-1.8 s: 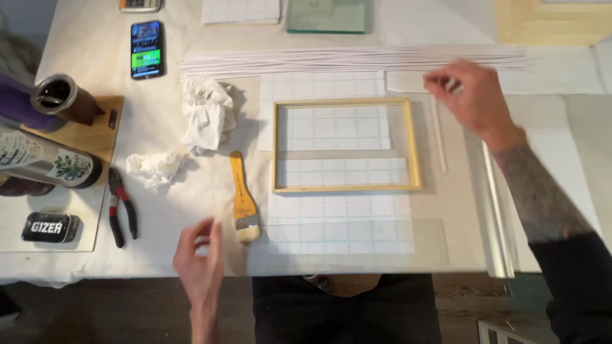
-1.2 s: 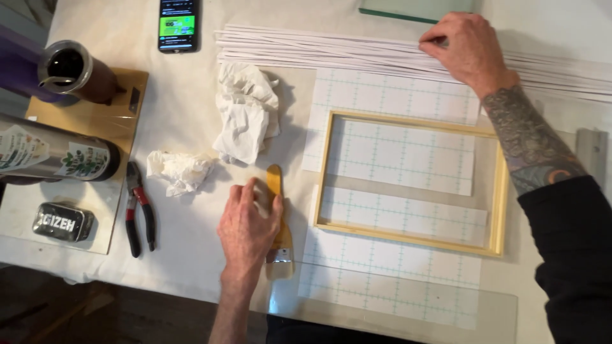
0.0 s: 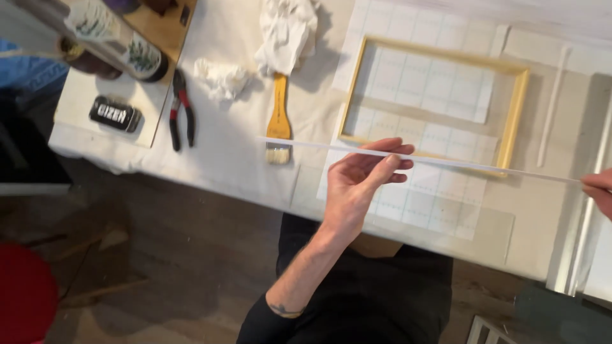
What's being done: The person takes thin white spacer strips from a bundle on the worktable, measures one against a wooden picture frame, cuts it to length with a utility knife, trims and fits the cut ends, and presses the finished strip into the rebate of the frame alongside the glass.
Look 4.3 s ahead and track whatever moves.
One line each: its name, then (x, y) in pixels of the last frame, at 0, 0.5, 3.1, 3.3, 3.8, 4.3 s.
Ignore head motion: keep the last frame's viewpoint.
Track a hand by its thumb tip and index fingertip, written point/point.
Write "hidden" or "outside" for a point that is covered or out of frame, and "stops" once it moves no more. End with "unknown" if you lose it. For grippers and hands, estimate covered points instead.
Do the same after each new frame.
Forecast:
long thin white spacer strip: (469, 165) (476, 180) (502, 158) (493, 182) (534, 188) (539, 188)
left hand: (390, 162)/(397, 143) (403, 172)/(407, 157) (376, 143)/(375, 123) (373, 142)/(371, 131) stops

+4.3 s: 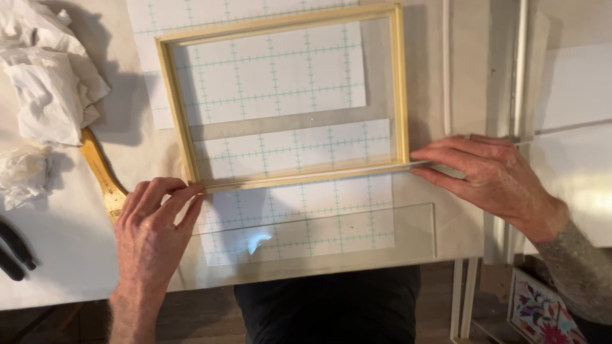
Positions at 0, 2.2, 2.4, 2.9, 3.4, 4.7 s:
long thin white spacer strip: (406, 165) (404, 148) (392, 158) (361, 164) (360, 163) (369, 163)
yellow and black utility knife: hidden hidden (440, 166) (439, 155) (451, 152) (414, 171)
left hand: (199, 201)/(195, 190) (193, 201)/(190, 190) (195, 199)/(191, 188) (188, 204)/(182, 196) (184, 207)/(178, 198) (194, 204)/(185, 193)

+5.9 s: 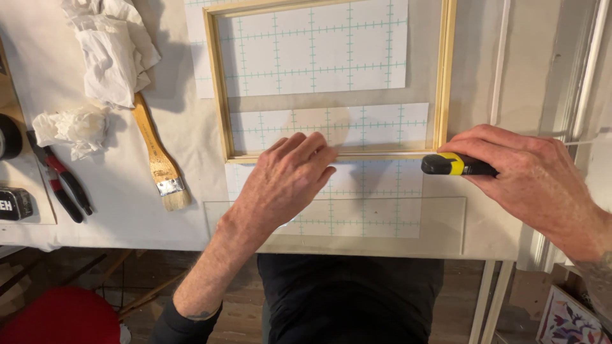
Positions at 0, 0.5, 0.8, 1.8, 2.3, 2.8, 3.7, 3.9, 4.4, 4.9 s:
long thin white spacer strip: (416, 154) (417, 153) (592, 146) (492, 152) (496, 146) (506, 148) (503, 153) (504, 154) (524, 167) (504, 229)
yellow and black utility knife: (461, 166) (465, 162) (466, 160) (543, 262) (465, 238) (460, 237) (456, 238) (457, 238) (513, 280) (499, 333)
left hand: (332, 171)/(327, 159) (390, 165)/(389, 156) (401, 156)/(407, 157) (410, 155)/(419, 154) (407, 156)/(427, 149) (411, 155)/(433, 149) (410, 159)/(430, 153) (408, 159)/(427, 155) (421, 167)/(417, 172) (404, 244)/(422, 231)
right hand: (453, 173)/(450, 151) (463, 169)/(453, 146) (462, 170)/(456, 146) (518, 240)/(559, 242) (431, 211)/(459, 201) (423, 212)/(453, 201) (424, 210)/(452, 204) (425, 212)/(453, 207) (465, 267)/(512, 260) outside/(510, 328)

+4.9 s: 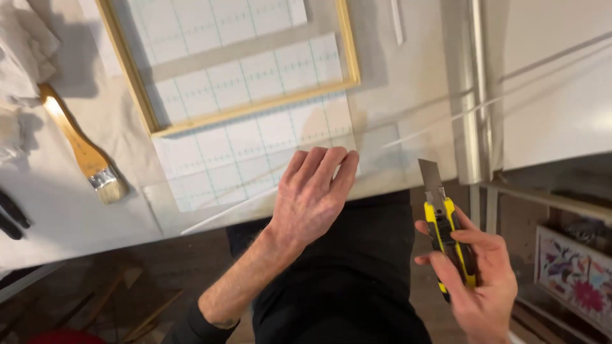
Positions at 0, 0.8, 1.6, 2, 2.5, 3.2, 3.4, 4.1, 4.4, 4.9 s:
long thin white spacer strip: (421, 132) (403, 157) (404, 159) (409, 160) (409, 157) (411, 157) stops
yellow and black utility knife: (447, 239) (383, 215) (377, 214) (377, 215) (378, 215) (379, 215) (380, 216) (380, 222) (379, 223) (379, 227)
left hand: (338, 177)/(348, 157) (338, 192)/(346, 172) (341, 195)/(349, 173) (341, 197)/(350, 174) (342, 199)/(349, 176) (342, 201)/(351, 178) (343, 201)/(351, 179) (344, 209)/(351, 191) stops
right hand: (438, 266)/(454, 230) (379, 239)/(381, 208) (376, 239)/(377, 208) (376, 241)/(378, 206) (377, 241)/(380, 207) (379, 243)/(380, 208) (381, 243)/(382, 208) (382, 252)/(379, 215) stops

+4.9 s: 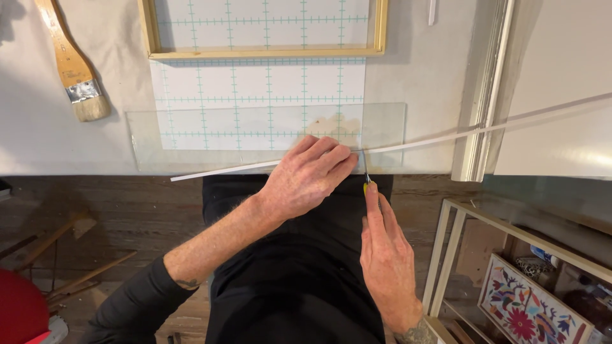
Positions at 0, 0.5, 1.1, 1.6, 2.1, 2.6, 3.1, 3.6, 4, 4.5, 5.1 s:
long thin white spacer strip: (411, 144) (411, 143) (467, 114) stops
short white spacer strip piece: hidden hidden (268, 158) (271, 172) (260, 235) (277, 223) (235, 221) (234, 227) (237, 231) stops
yellow and black utility knife: (369, 194) (370, 191) (371, 189) (463, 156) (411, 192) (348, 197) (306, 245) (294, 248) (294, 251) stops
left hand: (338, 171)/(350, 155) (340, 170)/(352, 153) (340, 170)/(354, 153) (343, 180)/(360, 163) (322, 213)/(329, 200) (276, 232)/(275, 209) (233, 233)/(242, 212) (232, 240)/(238, 222) (233, 243)/(238, 227) (235, 247)/(239, 229) (236, 248)/(238, 233)
right hand: (365, 223)/(373, 183) (365, 222)/(374, 181) (367, 219)/(378, 182) (455, 163)/(474, 133) (367, 196)/(388, 175) (305, 215)/(326, 178) (303, 220)/(296, 203) (275, 234)/(275, 238) (270, 237)/(270, 237) (271, 237)/(270, 238) (270, 239)/(270, 242)

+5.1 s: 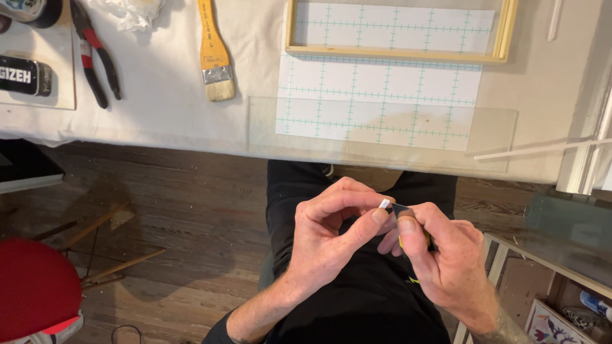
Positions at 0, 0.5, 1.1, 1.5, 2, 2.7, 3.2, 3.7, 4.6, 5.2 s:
yellow and black utility knife: (423, 234) (422, 235) (423, 237) (418, 239) (424, 238) (423, 241) (428, 242) (426, 243) stops
right hand: (402, 216)/(396, 222) (402, 218)/(394, 222) (400, 219)/(393, 222) (398, 223)/(396, 220) (400, 221)/(396, 220) (398, 224)/(401, 215) (403, 228)/(396, 228) (401, 230)/(397, 231) stops

